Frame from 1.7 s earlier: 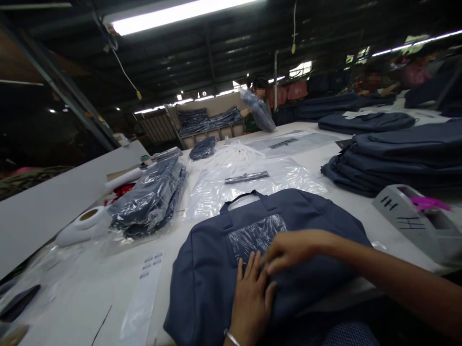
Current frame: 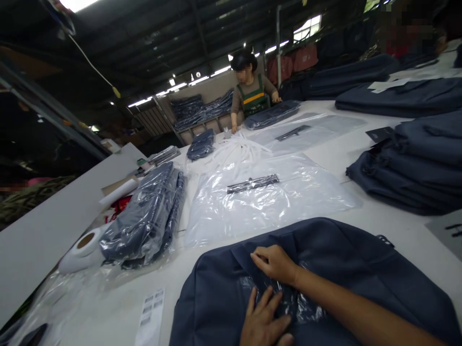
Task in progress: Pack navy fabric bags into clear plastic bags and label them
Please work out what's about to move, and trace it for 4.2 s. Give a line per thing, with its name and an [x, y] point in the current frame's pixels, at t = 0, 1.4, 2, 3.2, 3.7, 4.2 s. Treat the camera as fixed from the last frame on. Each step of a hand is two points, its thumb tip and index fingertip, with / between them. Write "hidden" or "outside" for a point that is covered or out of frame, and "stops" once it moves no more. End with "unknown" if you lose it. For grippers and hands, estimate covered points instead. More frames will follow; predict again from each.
navy fabric bag: [307, 293] [289, 276] [289, 276] [291, 284] [294, 292] [293, 291]
clear plastic bag: [260, 194] [257, 198] [257, 199] [255, 199] [259, 203] [257, 205]
left hand: [290, 338]/[291, 319] [246, 210]/[245, 209] [207, 218]/[209, 216] [191, 254]/[196, 257] unknown
right hand: [250, 255]/[254, 263] [257, 209]/[255, 205] [304, 195]/[302, 195] [323, 202]/[324, 208] [352, 207]/[354, 224] [366, 218]/[356, 214]

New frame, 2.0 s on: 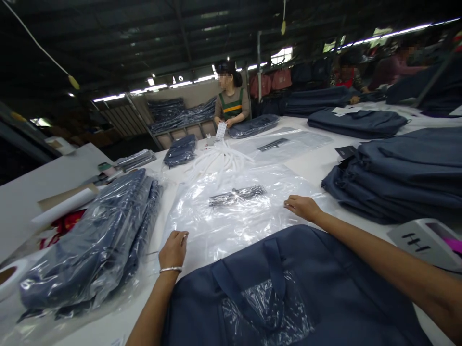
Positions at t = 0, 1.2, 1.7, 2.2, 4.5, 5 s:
navy fabric bag: [289, 303] [282, 313] [283, 317] [281, 314] hidden [272, 328]
clear plastic bag: [242, 211] [240, 213] [243, 216] [242, 217] hidden [251, 257]
left hand: [186, 237]/[188, 234] [164, 286]/[170, 287] unknown
right hand: [287, 207]/[285, 207] [306, 215]/[307, 221] [331, 220]/[334, 235] [343, 230]/[334, 225] unknown

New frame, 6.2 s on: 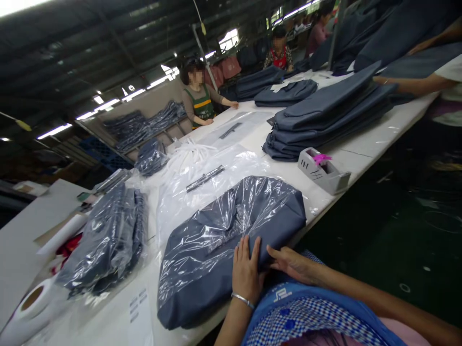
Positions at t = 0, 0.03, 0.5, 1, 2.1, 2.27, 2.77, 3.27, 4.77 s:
navy fabric bag: [231, 245] [230, 245] [197, 228] [196, 222] [212, 222] [211, 225] [226, 218] [233, 218] [210, 219]
clear plastic bag: [220, 219] [220, 219] [189, 215] [189, 208] [205, 211] [208, 217] [225, 213] [233, 213] [212, 219]
left hand: [259, 267]/[258, 239] [255, 266]/[256, 238] [210, 217]/[208, 201] [210, 214]/[208, 200] [227, 243]/[226, 218] [228, 242]/[227, 218] [179, 275]/[178, 257] [160, 288]/[162, 280] [208, 267]/[202, 254]
right hand: [269, 248]/[260, 251] [267, 249]/[258, 250] [250, 213]/[251, 214] [245, 187]/[244, 188] [278, 199]/[273, 197] [283, 238]/[278, 235] [230, 256]/[229, 268] [201, 265]/[200, 284] [254, 232]/[257, 233]

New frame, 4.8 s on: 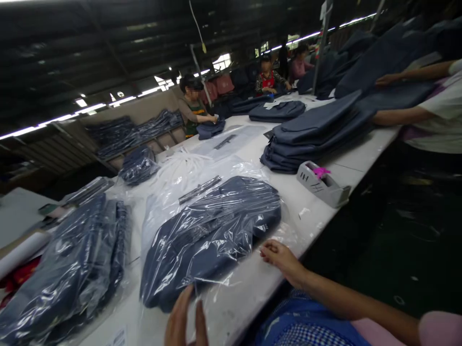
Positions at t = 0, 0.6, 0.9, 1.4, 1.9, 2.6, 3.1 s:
navy fabric bag: [213, 235] [211, 236] [212, 236] [215, 226] [215, 227] [219, 225] [214, 229]
clear plastic bag: [213, 235] [216, 237] [218, 238] [225, 241] [226, 243] [230, 248] [221, 252]
left hand: [212, 296]/[207, 280] [273, 239]/[278, 229] [265, 237]/[271, 224] [268, 270]/[260, 249] [229, 278]/[232, 270] [225, 267]/[221, 262] [219, 302]/[216, 283]
right hand: [261, 250]/[263, 250] [301, 225]/[307, 216] [304, 225]/[300, 218] [328, 223]/[326, 219] [262, 272]/[250, 264] [286, 289]/[280, 295] [281, 233]/[268, 225]

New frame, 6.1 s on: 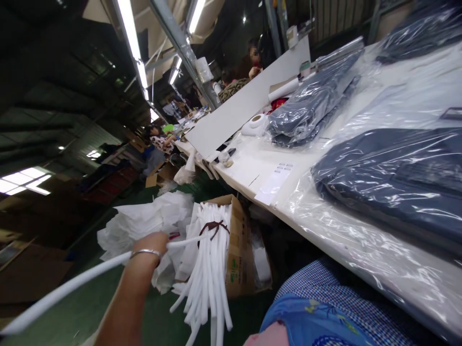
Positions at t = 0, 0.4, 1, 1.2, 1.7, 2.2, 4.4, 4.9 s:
clear plastic bag: [397, 202] [397, 202] [450, 228] [453, 231] [449, 228] outside [453, 213] [458, 214]
white foam strip: [101, 268] outside hidden hidden outside outside hidden hidden
left hand: [167, 247]/[169, 246] [328, 253]/[352, 234] outside outside outside outside outside outside/[451, 260]

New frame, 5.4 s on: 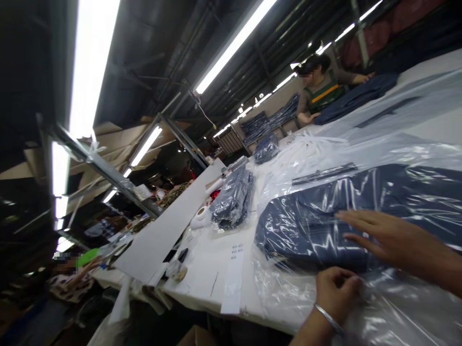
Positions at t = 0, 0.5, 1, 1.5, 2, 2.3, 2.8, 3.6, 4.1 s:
navy fabric bag: [361, 219] [343, 213] [333, 219] [339, 222] [344, 228] [347, 228] [347, 229] [341, 227] [338, 227]
clear plastic bag: [361, 245] [357, 243] [347, 247] [357, 250] [368, 262] [369, 262] [370, 267] [357, 265] [341, 233]
left hand: [355, 278]/[358, 279] [322, 258]/[318, 234] [308, 265]/[304, 239] [309, 265]/[304, 239] [311, 269]/[308, 245] [312, 274]/[308, 248] [290, 270]/[294, 253] unknown

